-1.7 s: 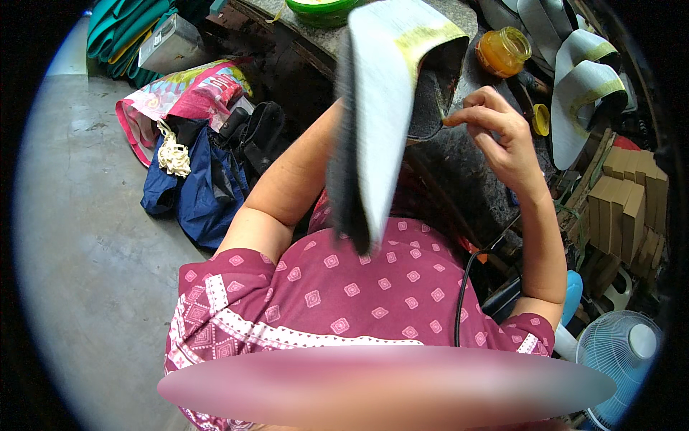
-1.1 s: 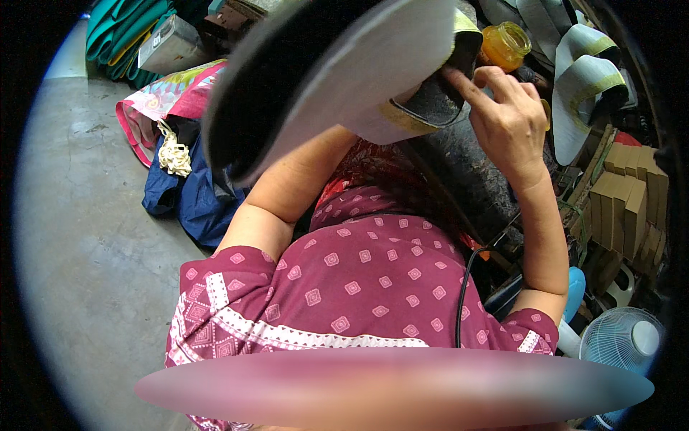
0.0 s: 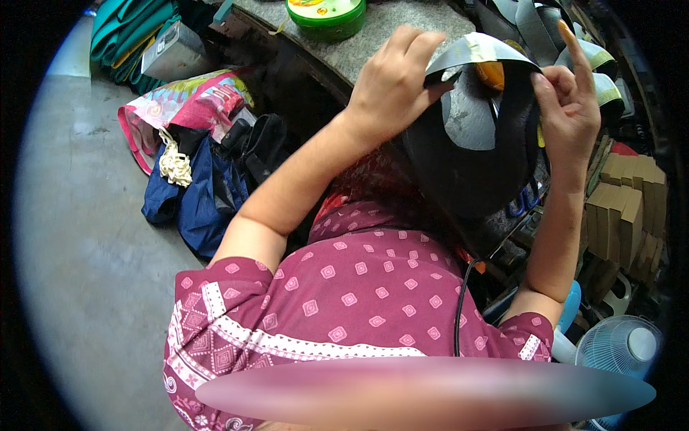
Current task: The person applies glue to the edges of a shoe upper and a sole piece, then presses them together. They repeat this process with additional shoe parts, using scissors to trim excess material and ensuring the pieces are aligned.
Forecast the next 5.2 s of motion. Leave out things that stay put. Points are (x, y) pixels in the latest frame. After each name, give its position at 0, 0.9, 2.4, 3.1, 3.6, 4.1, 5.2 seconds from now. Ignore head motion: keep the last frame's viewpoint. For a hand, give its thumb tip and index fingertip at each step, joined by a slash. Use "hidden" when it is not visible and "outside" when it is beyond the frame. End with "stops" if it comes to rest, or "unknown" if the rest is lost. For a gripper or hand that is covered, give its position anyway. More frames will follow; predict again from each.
grey shoe upper with black lining: (474, 145) (440, 137) (441, 135) (443, 132) (441, 124) (442, 116) (439, 113)
left hand: (442, 82)/(443, 41) (409, 51)/(402, 58) (430, 61)/(442, 68) (445, 65)/(459, 72) (430, 52)/(446, 59) (431, 43)/(444, 50) (418, 60)/(426, 45)
right hand: (532, 75)/(556, 32) (547, 46)/(539, 36) (461, 143)/(445, 98) (477, 121)/(464, 73) (474, 139)/(460, 102) (471, 129)/(452, 85) (541, 66)/(539, 62)

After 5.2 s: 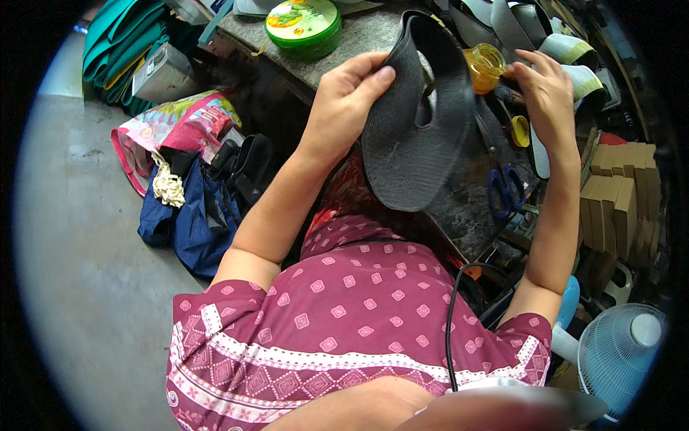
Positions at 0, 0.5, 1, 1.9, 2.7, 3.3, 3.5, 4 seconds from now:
grey shoe upper with black lining: (416, 124) (427, 141) (430, 146) (427, 141) (402, 108) (427, 97) (436, 99) (434, 105)
left hand: (392, 74)/(400, 58) (415, 59)/(430, 52) (413, 57)/(429, 51) (442, 77)/(443, 44) (366, 80)/(380, 65) (408, 83)/(417, 67) (424, 86)/(430, 70) (424, 88)/(434, 71)
right hand: (515, 67)/(515, 63) (489, 149)/(451, 70) (484, 166)/(454, 76) (507, 113)/(525, 52) (497, 79)/(498, 60) (509, 118)/(465, 64) (484, 131)/(466, 69) (475, 195)/(453, 115)

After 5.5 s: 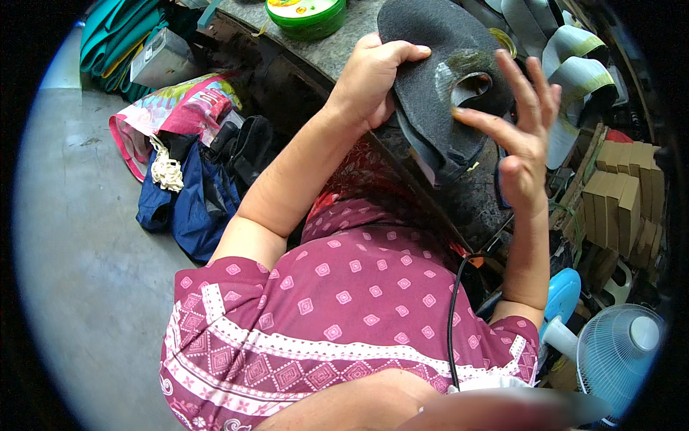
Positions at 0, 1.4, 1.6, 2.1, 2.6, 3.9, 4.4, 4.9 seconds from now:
grey shoe upper with black lining: (439, 86) (423, 89) (405, 98) (419, 112) (435, 123) (429, 126) (424, 125) (417, 127)
left hand: (421, 47)/(433, 38) (371, 63)/(363, 36) (351, 70)/(357, 49) (379, 72)/(391, 49) (419, 80)/(432, 55) (420, 86)/(437, 64) (420, 83)/(409, 62) (416, 68)/(434, 62)
right hand: (502, 179)/(461, 102) (530, 43)/(530, 17) (511, 37)/(505, 31) (528, 49)/(525, 47) (513, 120)/(457, 63) (498, 119)/(455, 69) (464, 117)/(444, 75) (466, 136)/(438, 78)

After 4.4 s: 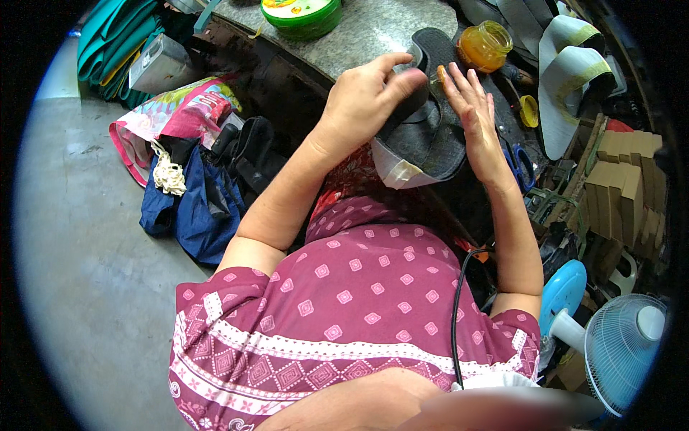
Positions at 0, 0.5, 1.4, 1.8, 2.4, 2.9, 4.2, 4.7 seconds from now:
left hand: (416, 79)/(404, 59) (412, 65)/(429, 57) (428, 55)/(447, 53) (428, 57)/(446, 55) (405, 67)/(419, 56) (430, 70)/(442, 58) (412, 70)/(430, 54) (417, 62)/(434, 54)
right hand: (461, 111)/(440, 70) (463, 131)/(434, 74) (487, 166)/(452, 86) (476, 166)/(438, 112) (486, 34)/(493, 33) (535, 61)/(521, 41) (473, 153)/(433, 86) (448, 173)/(421, 98)

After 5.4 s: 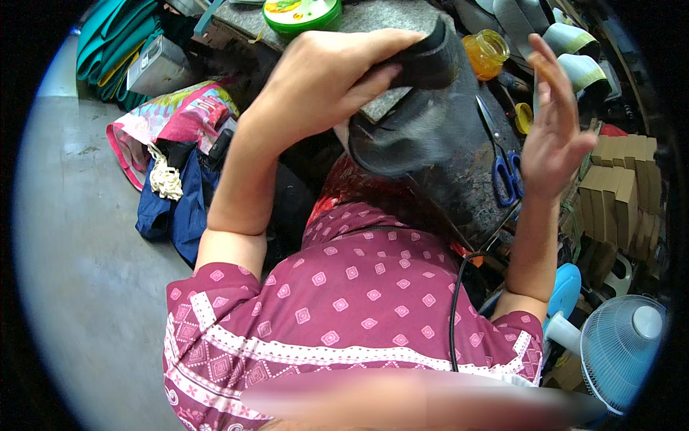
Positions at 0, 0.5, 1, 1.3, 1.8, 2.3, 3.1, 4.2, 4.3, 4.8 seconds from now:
grey shoe upper with black lining: (415, 113) (418, 86) (414, 52) (444, 64) (470, 83) (517, 160) (552, 167) (523, 127) (526, 128) (518, 126)
left hand: (392, 69)/(421, 37) outside (427, 59)/(432, 40) (445, 68)/(448, 58) (444, 66)/(449, 47) (487, 81)/(518, 83) (562, 110)/(589, 108) (540, 74)/(554, 77) (541, 71)/(553, 70) (492, 135)/(509, 97)
right hand: (597, 156)/(534, 57) (499, 62)/(500, 49) (483, 109)/(465, 62) (497, 114)/(475, 85) (499, 112)/(484, 87) (558, 174)/(527, 135) (569, 180)/(557, 159) (559, 156)/(576, 152) (557, 156)/(577, 156) (569, 158)/(603, 154)

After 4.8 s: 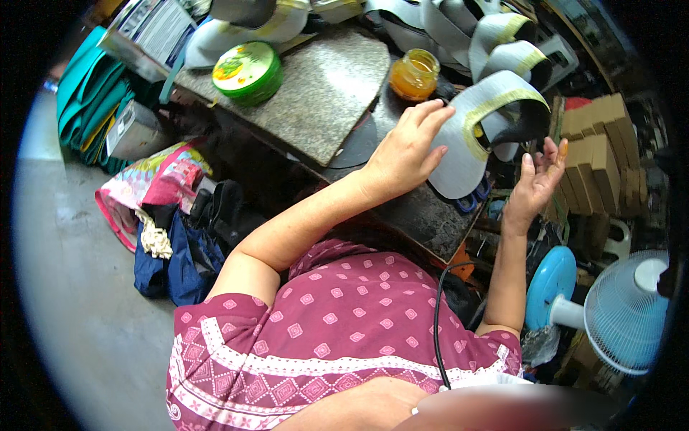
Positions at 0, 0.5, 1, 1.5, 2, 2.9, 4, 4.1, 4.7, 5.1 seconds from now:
grey shoe upper with black lining: (245, 22) (245, 22) (245, 22) (245, 22) (218, 32) hidden (377, 105) (377, 103) (375, 101) (375, 109)
left hand: (442, 151)/(451, 109) (401, 130)/(412, 115) (334, 30)/(333, 10) (314, 11)/outside outside outside (344, 163)/(322, 138) (348, 170)/(325, 149) (364, 181)/(367, 155) (366, 173)/(355, 166)
right hand: (529, 152)/(564, 138) (416, 93)/(420, 60) (437, 98)/(453, 72) (438, 109)/(459, 47) (441, 124)/(466, 59) (451, 128)/(489, 66) (416, 149)/(444, 79) (417, 149)/(445, 79) (410, 179)/(408, 108) (476, 181)/(506, 127)

